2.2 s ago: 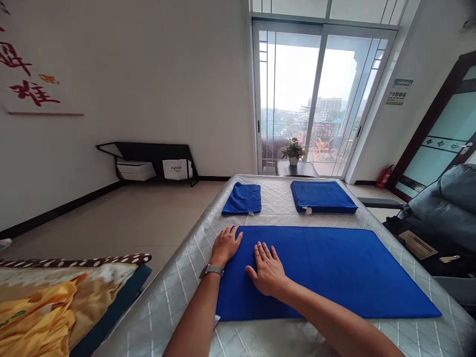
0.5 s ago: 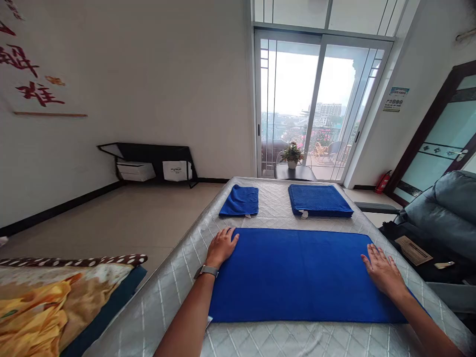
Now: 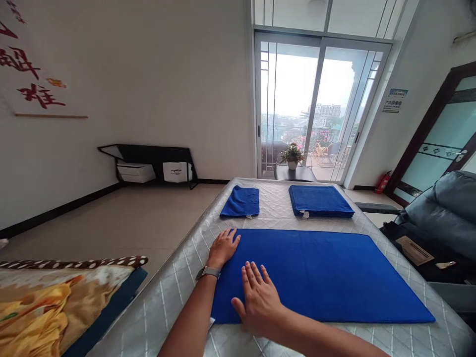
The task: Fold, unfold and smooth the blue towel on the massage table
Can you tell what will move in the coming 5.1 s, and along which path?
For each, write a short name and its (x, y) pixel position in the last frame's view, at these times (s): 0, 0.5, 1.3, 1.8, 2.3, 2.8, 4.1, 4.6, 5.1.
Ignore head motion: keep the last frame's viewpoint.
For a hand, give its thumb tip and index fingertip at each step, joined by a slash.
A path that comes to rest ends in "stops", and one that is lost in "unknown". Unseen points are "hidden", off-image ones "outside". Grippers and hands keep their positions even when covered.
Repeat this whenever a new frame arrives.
right hand: (231, 300)/(242, 270) (233, 300)/(245, 271) (348, 291)/(354, 271) (388, 295)/(378, 282) (323, 271)/(324, 255) (237, 257)/(245, 242) (361, 242)/(363, 235) (361, 242)/(362, 235) (309, 243)/(309, 233)

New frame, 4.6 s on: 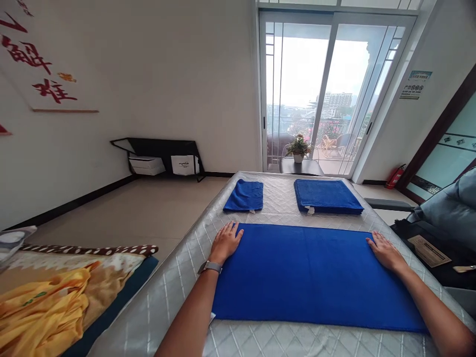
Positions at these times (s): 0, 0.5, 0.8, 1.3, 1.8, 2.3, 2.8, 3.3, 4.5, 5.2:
right hand: (369, 241)/(371, 233) (313, 241)/(314, 230) (249, 256)/(259, 238) (252, 255)/(262, 238) (300, 249)/(309, 236) (359, 249)/(365, 240) (370, 249)/(378, 241) (315, 244)/(317, 233) (310, 238)/(315, 227) (359, 239)/(363, 230)

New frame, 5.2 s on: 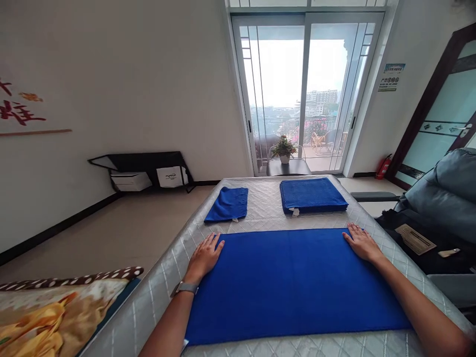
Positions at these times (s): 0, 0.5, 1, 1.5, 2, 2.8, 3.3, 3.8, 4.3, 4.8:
right hand: (345, 236)/(349, 226) (349, 232)/(354, 224) (242, 270)/(253, 250) (233, 293)/(248, 266) (313, 285)/(319, 262) (373, 278)/(374, 260) (372, 276)/(376, 259) (255, 265)/(261, 247) (224, 254)/(233, 238) (256, 247)/(263, 233)

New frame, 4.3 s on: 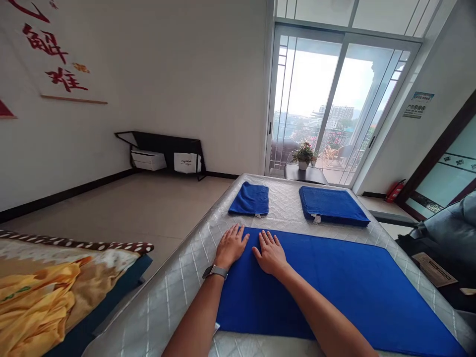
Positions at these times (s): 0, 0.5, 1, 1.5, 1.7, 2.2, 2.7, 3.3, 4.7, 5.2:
right hand: (253, 247)/(259, 233) (283, 246)/(287, 234) (321, 245)/(323, 235) (351, 249)/(353, 239) (365, 250)/(366, 242) (372, 252)/(373, 243) (368, 252)/(371, 242) (237, 274)/(246, 253) (386, 280)/(389, 268) (388, 279)/(393, 268)

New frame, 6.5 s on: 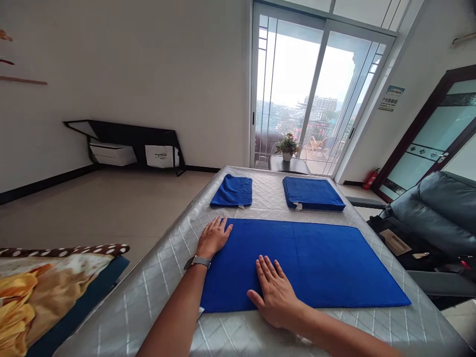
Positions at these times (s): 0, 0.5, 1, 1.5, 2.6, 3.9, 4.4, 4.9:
right hand: (248, 293)/(255, 263) (337, 271)/(342, 255) (366, 273)/(370, 259) (368, 274)/(362, 263) (236, 235)/(242, 222) (348, 235)/(351, 228) (351, 235)/(353, 227) (242, 255)/(249, 238)

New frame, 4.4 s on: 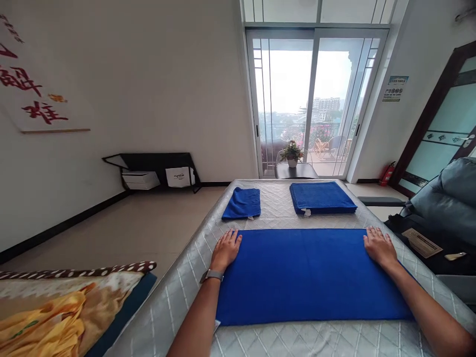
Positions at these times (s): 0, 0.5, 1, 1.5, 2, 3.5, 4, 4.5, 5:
right hand: (365, 239)/(367, 230) (252, 267)/(258, 249) (263, 269)/(270, 251) (329, 268)/(332, 252) (375, 269)/(378, 255) (277, 295)/(283, 268) (363, 282)/(366, 263) (390, 279)/(392, 263) (392, 277)/(391, 263)

